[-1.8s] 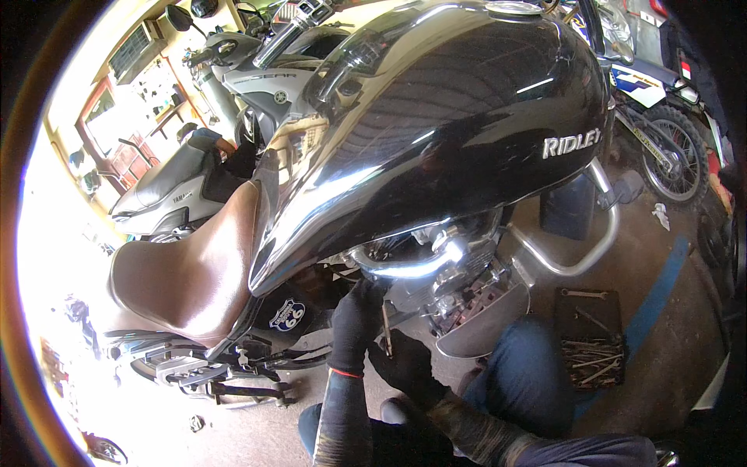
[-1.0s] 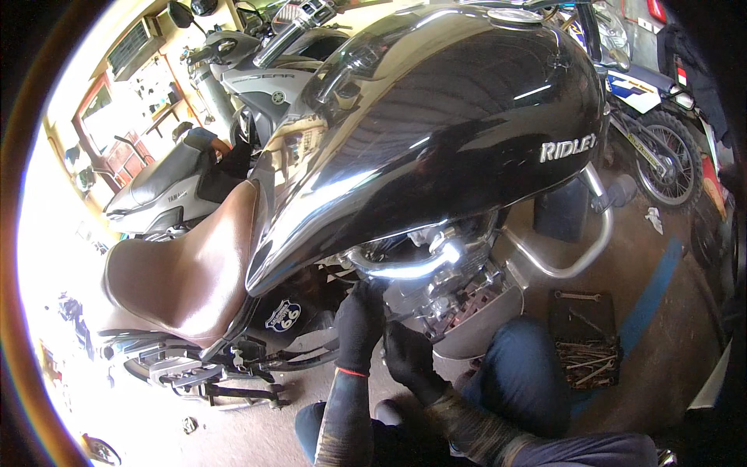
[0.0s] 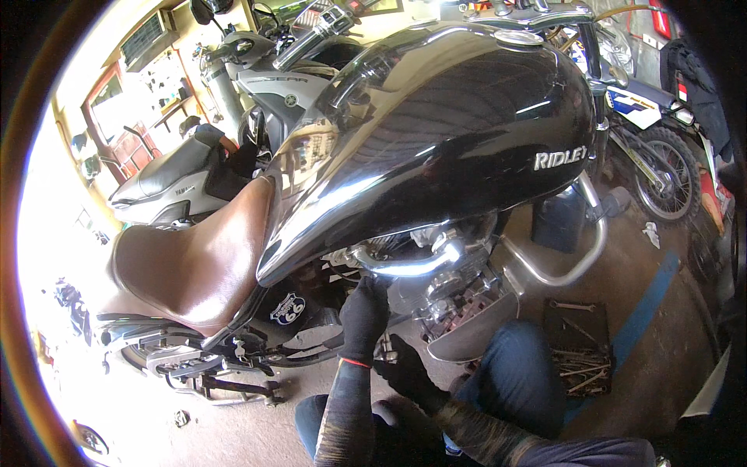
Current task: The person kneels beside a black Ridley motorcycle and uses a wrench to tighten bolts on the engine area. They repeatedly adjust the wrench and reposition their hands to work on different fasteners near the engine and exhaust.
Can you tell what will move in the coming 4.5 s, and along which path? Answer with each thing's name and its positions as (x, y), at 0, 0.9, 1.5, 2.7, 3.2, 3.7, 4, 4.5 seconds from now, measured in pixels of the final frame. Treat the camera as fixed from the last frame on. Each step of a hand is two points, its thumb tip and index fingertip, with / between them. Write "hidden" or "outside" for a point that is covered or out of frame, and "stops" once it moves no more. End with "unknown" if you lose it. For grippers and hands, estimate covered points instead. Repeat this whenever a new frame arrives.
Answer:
ratchet wrench with long extension: (388, 344) (384, 346) (394, 343) hidden hidden (372, 311) (376, 301) (376, 321)
left hand: (377, 297)/(381, 281) (378, 294)/(382, 277) (389, 280)/(379, 277) (386, 275)/(382, 277) (397, 265)/(393, 268) (346, 280)/(348, 285) (373, 304)/(372, 297) (363, 281)/(361, 275)
right hand: (375, 362)/(377, 357) (371, 364)/(373, 352) (379, 358)/(375, 340) (396, 424)/(387, 414) (422, 338)/(401, 344) (373, 324)/(365, 327) (373, 321)/(362, 323) (373, 344)/(369, 351)

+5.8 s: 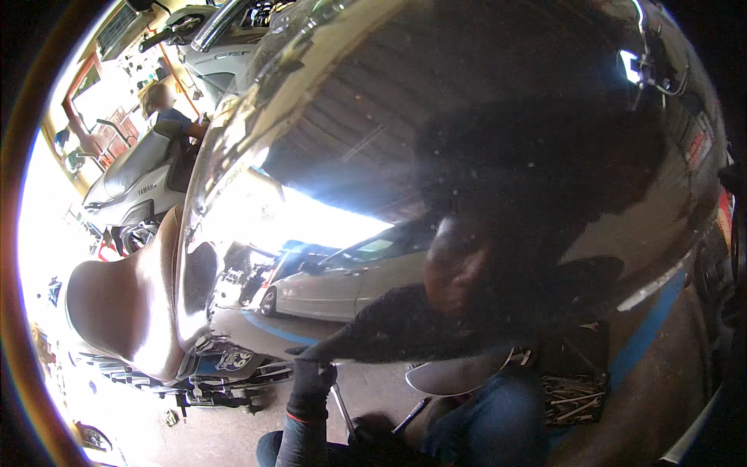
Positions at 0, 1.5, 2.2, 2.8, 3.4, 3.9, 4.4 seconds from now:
ratchet wrench with long extension: (345, 414) (409, 400) (407, 409) (391, 422) (388, 436) (394, 431) (403, 433)
left hand: (341, 355)/(333, 327) (307, 286)/(317, 281) (299, 286)/(301, 285) (291, 281)/(288, 264) (291, 280)/(296, 275) (304, 288)/(303, 286) (308, 284)/(312, 280)
right hand: (351, 432)/(353, 429) (430, 435)/(424, 437) (421, 429)/(418, 428) (397, 443)/(402, 435) (389, 454)/(401, 452) (403, 453)/(409, 454) (414, 451)/(419, 451)

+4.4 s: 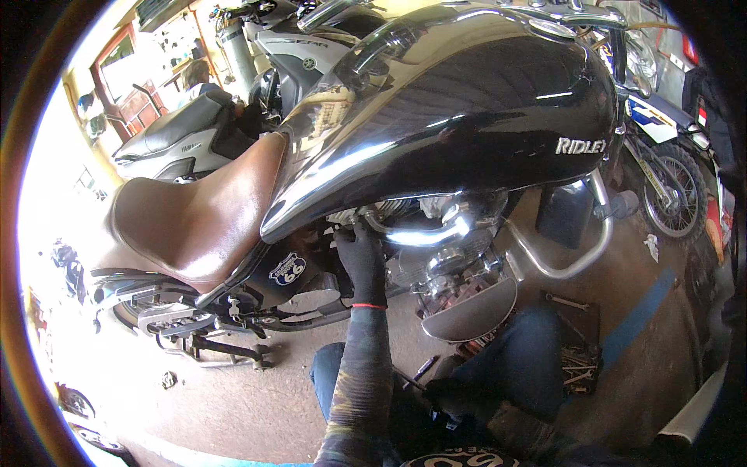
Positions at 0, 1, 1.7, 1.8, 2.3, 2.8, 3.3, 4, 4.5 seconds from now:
ratchet wrench with long extension: (414, 383) (416, 388) (422, 395) (422, 395) (423, 394) (421, 394) (427, 399) (423, 394) hidden
left hand: (357, 220)/(356, 222) (353, 222)/(358, 221) (357, 223)/(360, 224) (355, 223)/(360, 223) (358, 217)/(353, 218) (352, 217)/(347, 215) (357, 218)/(357, 221) (358, 228)/(361, 226) (304, 321)/(309, 316)
right hand: (425, 401)/(428, 403) (426, 398)/(428, 405) (429, 409)/(432, 411) (430, 410)/(433, 412) (432, 416)/(434, 412) (438, 426)/(435, 417) (466, 429)/(450, 421) (453, 424)/(441, 415) (435, 405)/(433, 401)

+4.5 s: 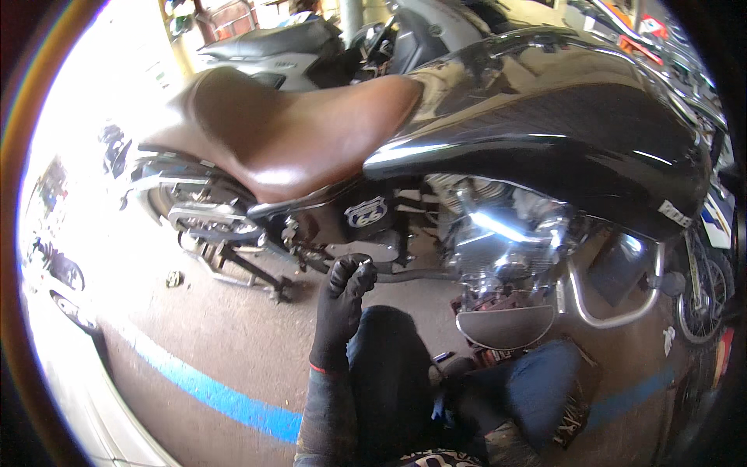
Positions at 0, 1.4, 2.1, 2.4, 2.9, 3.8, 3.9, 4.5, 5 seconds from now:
ratchet wrench with long extension: hidden (497, 313) (475, 288) (474, 295) (493, 300) (443, 356) (443, 355) (430, 355) (438, 353)
left hand: (362, 269)/(368, 266) (289, 328)/(293, 325) (469, 252)/(473, 254) (478, 254)/(478, 264) (457, 243)/(455, 232) (462, 208)/(467, 191) (469, 214)/(472, 202) (448, 216)/(450, 199) (475, 227)/(478, 212)
right hand: (438, 398)/(436, 394) (505, 346)/(486, 344) (475, 308)/(458, 303) (473, 312)/(459, 309) (503, 330)/(484, 331) (445, 378)/(440, 373) (445, 380)/(441, 369) (430, 377)/(432, 368) (438, 377)/(440, 362)

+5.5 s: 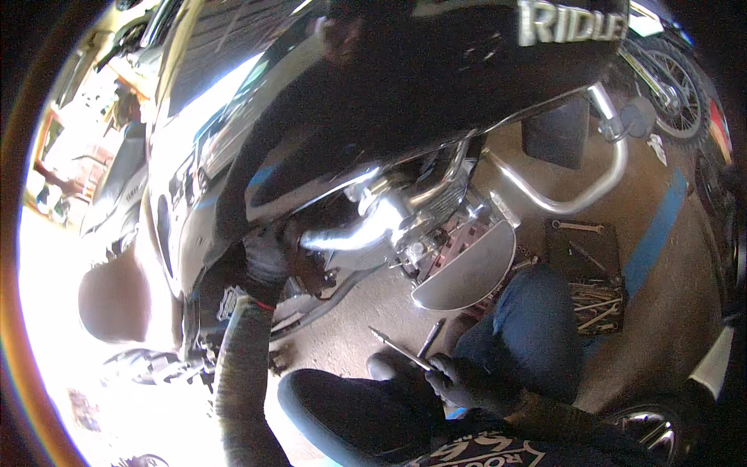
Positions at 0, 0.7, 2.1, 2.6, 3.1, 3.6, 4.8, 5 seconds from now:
ratchet wrench with long extension: (411, 355) (402, 345) (343, 293) (337, 278) (328, 281) (332, 299) (336, 294) (328, 267)
left hand: (294, 227)/(287, 213) (308, 238)/(303, 207) (314, 252)/(314, 239) (335, 263)/(330, 247) (317, 253)/(319, 241) (332, 260)/(320, 261) (337, 269)/(327, 273) (336, 268)/(332, 272)
right hand: (427, 376)/(430, 371) (429, 369)/(421, 366) (353, 325)/(342, 327) (338, 315)/(335, 315) (329, 314)/(317, 304) (335, 309)/(332, 314) (333, 317)/(328, 307) (333, 312)/(327, 308)

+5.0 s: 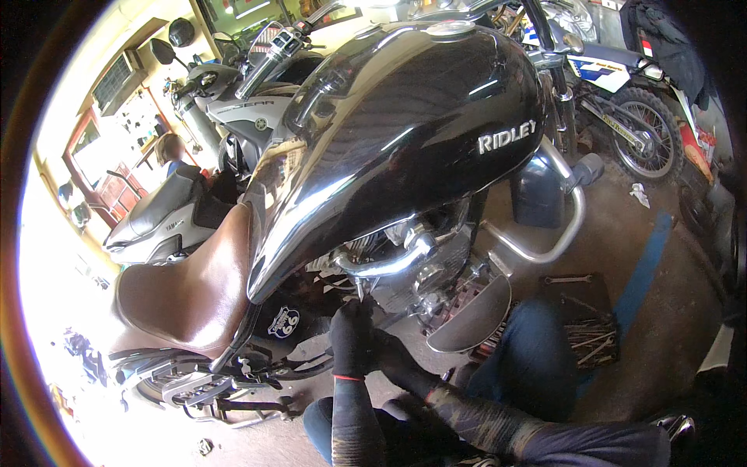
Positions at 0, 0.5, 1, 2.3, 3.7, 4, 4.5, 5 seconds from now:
ratchet wrench with long extension: (363, 306) (375, 341) (374, 325) (371, 325) (366, 326) (368, 328) (376, 322) (377, 326)
left hand: (371, 305)/(365, 311) (376, 305)/(370, 311) (364, 301)/(376, 313) (367, 304)/(371, 311) (364, 308)/(369, 314) (365, 304)/(361, 311) (373, 307)/(380, 308) (366, 300)/(377, 312)
right hand: (364, 342)/(358, 341) (381, 331)/(370, 343) (374, 333)/(374, 344) (371, 337)/(364, 350) (361, 341)/(363, 345) (366, 340)/(365, 345) (378, 339)/(379, 350) (379, 337)/(371, 357)

